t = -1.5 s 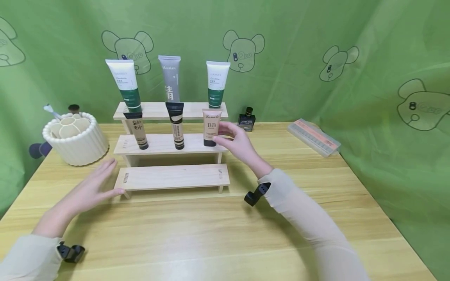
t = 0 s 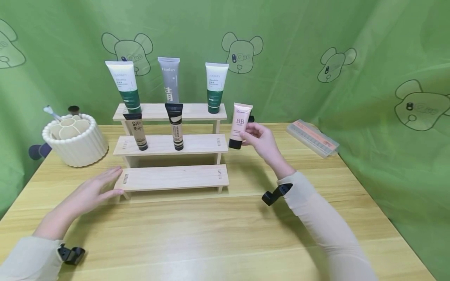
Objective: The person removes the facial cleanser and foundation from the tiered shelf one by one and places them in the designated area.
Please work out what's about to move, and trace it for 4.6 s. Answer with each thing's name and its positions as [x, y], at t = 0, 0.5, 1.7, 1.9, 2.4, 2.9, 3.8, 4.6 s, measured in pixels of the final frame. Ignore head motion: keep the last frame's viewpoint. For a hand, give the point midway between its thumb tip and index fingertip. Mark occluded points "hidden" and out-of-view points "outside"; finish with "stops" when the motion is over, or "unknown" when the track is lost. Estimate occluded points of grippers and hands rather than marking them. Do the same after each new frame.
pink BB cream tube: [239, 126] [246, 139] [249, 154] stops
right hand: [252, 131] [259, 141] [263, 153] [264, 153] [266, 147] [246, 130] [193, 132] [194, 130]

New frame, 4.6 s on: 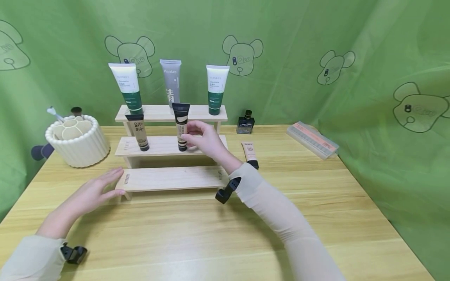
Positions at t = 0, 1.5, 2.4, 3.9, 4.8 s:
black and beige striped tube: [181, 127] [273, 141] [273, 153] stops
right hand: [194, 131] [283, 143] [285, 154] [263, 124] [181, 125]

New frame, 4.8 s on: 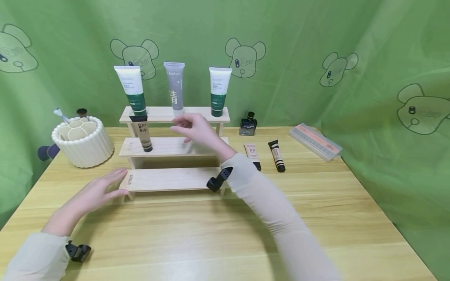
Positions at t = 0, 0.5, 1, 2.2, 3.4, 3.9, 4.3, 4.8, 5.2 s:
tan foundation tube with black cap: [143, 133] [143, 133] [143, 134] [198, 131] [294, 145] [295, 155] stops
right hand: [184, 127] [162, 133] [158, 135] [210, 134] [305, 146] [307, 154] [305, 154] [308, 154] [310, 150]

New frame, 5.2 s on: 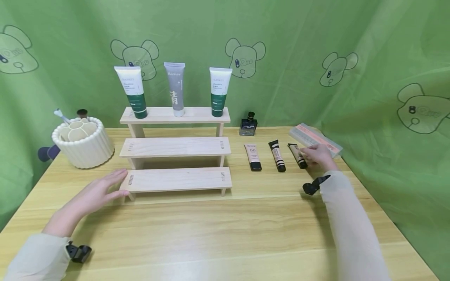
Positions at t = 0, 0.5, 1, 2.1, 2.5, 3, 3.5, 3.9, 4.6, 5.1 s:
white and green cleanser tube: [219, 92] [219, 92] [219, 92] [219, 92] [222, 96] [239, 128] [253, 178] [260, 196] [264, 200] [263, 202]
right hand: [311, 150] [288, 121] [251, 97] [235, 89] [239, 93] [255, 125] [267, 169] [273, 185] [277, 189] [279, 185]

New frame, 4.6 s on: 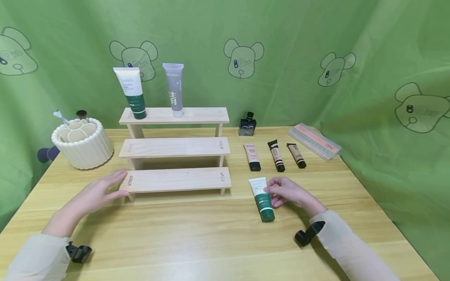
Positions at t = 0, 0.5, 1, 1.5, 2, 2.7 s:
right hand: [276, 189] [278, 184] [267, 152] [231, 113] [201, 90] [190, 87]

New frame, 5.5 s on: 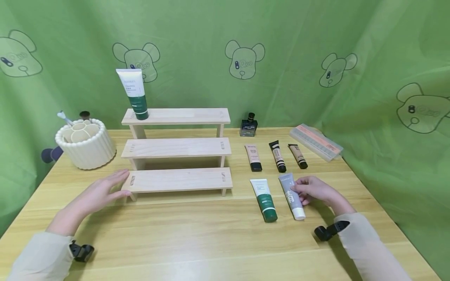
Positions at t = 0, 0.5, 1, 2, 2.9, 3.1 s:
right hand: [301, 187] [302, 189] [302, 189] [259, 128] [183, 88] unknown

